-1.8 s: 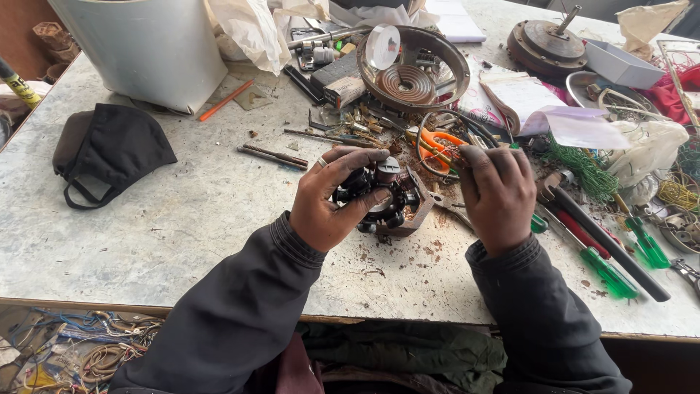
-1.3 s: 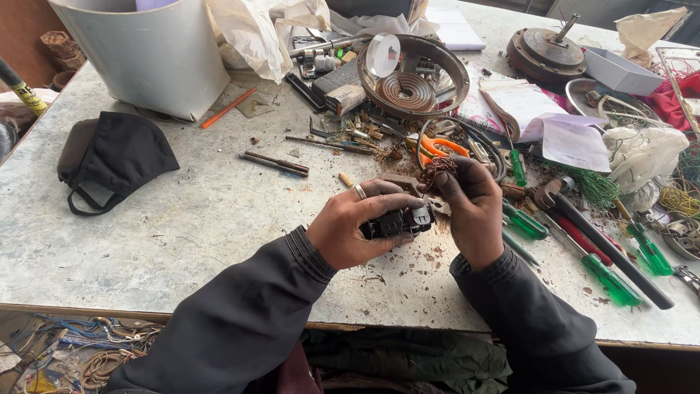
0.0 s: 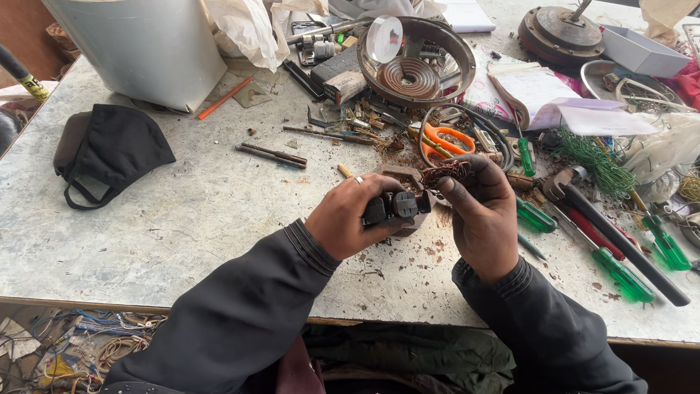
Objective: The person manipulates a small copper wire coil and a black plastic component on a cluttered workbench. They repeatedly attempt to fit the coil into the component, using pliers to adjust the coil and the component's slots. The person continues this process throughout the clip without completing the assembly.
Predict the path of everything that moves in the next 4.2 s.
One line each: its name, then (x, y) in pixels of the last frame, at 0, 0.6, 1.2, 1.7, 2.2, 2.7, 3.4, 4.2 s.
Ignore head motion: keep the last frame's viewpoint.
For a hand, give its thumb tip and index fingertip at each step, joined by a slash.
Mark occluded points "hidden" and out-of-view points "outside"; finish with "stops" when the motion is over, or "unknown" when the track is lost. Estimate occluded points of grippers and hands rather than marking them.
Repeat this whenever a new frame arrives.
black plastic motor stator: (396, 206) (405, 202) (412, 220) (403, 215) (392, 206) (375, 196) (374, 204) (392, 202)
copper wire coil bundle: (445, 173) (458, 167) (462, 190) (467, 166) (471, 156) (454, 176) (433, 210) (418, 202)
left hand: (402, 229)/(397, 184) (394, 226)/(412, 199) (414, 256)/(410, 165) (405, 233)/(410, 200) (390, 217)/(401, 188) (378, 198)/(374, 169) (379, 204)/(373, 176) (376, 215)/(402, 206)
right hand: (449, 184)/(456, 161) (466, 177)/(471, 156) (468, 202)/(470, 178) (473, 178)/(480, 154) (483, 160)/(484, 146) (471, 175)/(457, 155) (442, 218)/(423, 180) (430, 215)/(405, 187)

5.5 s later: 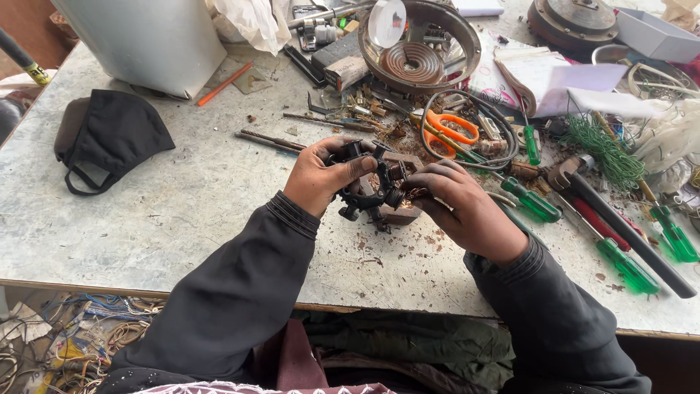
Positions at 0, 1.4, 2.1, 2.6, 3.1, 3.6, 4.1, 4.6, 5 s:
black plastic motor stator: (372, 182) (391, 188) (424, 185) (400, 202) (399, 191) (397, 178) (429, 182) (446, 177) (458, 166)
copper wire coil bundle: (416, 194) hidden (440, 151) (421, 177) (389, 161) (373, 149) (353, 141) (342, 135) (371, 172)
left hand: (372, 164)/(370, 154) (377, 205)/(394, 180) (411, 231)/(430, 216) (406, 211)/(409, 164) (381, 168)/(380, 153) (358, 148)/(364, 138) (347, 140)/(357, 122) (328, 132)/(336, 124) (352, 174)/(374, 145)
right hand: (419, 206)/(409, 180) (412, 201)/(408, 178) (446, 159)/(437, 142) (421, 188)/(430, 163) (394, 223)/(410, 155) (407, 195)/(417, 158) (440, 182)/(445, 147) (455, 173)/(461, 138) (474, 154)/(478, 126)

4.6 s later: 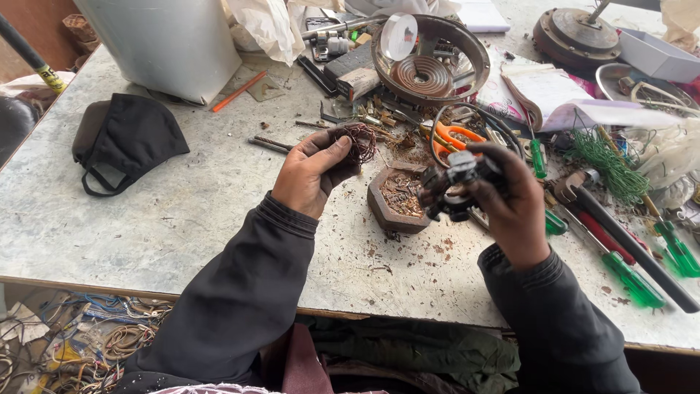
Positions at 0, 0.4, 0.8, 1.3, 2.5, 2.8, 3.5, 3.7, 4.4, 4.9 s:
black plastic motor stator: (459, 186) (471, 175) (467, 175) (460, 179) (411, 200) (407, 216) (427, 221) (426, 221) (416, 216) (410, 223)
copper wire coil bundle: (357, 142) (386, 180) (393, 199) (393, 209) (367, 143) (378, 154) (401, 184) (396, 197) (383, 177) (389, 189)
left hand: (344, 140)/(351, 132) (369, 182)/(389, 153) (381, 212)/(397, 182) (386, 218)/(397, 197) (367, 154)/(352, 143) (372, 171)/(363, 156) (395, 209)/(404, 189) (392, 220)/(400, 167) (383, 180)/(375, 166) (383, 192)/(385, 175)
right hand: (469, 182)/(475, 148) (487, 163)/(491, 137) (479, 165)/(485, 138) (469, 173)/(477, 141) (421, 202)/(433, 170) (417, 216)/(427, 180) (435, 209)/(436, 182) (437, 212)/(435, 183) (422, 222)/(428, 188) (417, 231)/(419, 200)

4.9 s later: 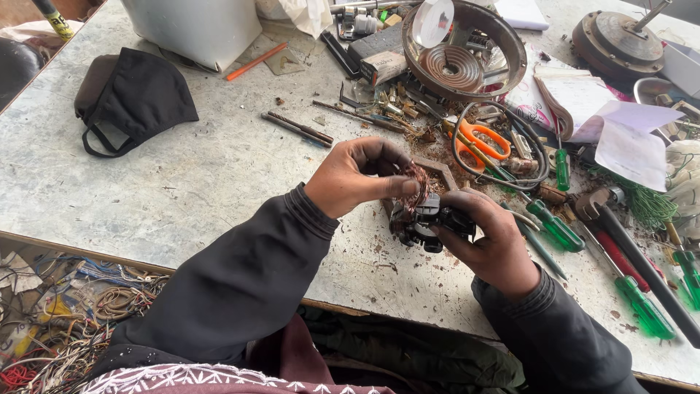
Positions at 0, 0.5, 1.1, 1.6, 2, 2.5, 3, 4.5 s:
black plastic motor stator: (430, 222) (432, 220) (435, 203) (425, 209) (442, 217) (433, 223) (413, 208) (415, 213)
copper wire coil bundle: (413, 184) (408, 178) (413, 166) (441, 184) (468, 188) (501, 189) (462, 209) hidden
left hand: (407, 187)/(409, 169) (405, 179)/(405, 160) (420, 184)/(421, 154) (426, 196)/(439, 146) (400, 224)/(443, 182) (430, 230)/(441, 190) (430, 213)/(420, 173) (411, 229)/(427, 188)
right hand: (435, 231)/(442, 199) (436, 224)/(444, 194) (448, 198)/(476, 152) (434, 201)/(447, 154) (475, 193)/(476, 174) (492, 201)/(515, 172) (469, 218)/(481, 206) (472, 200)/(461, 165)

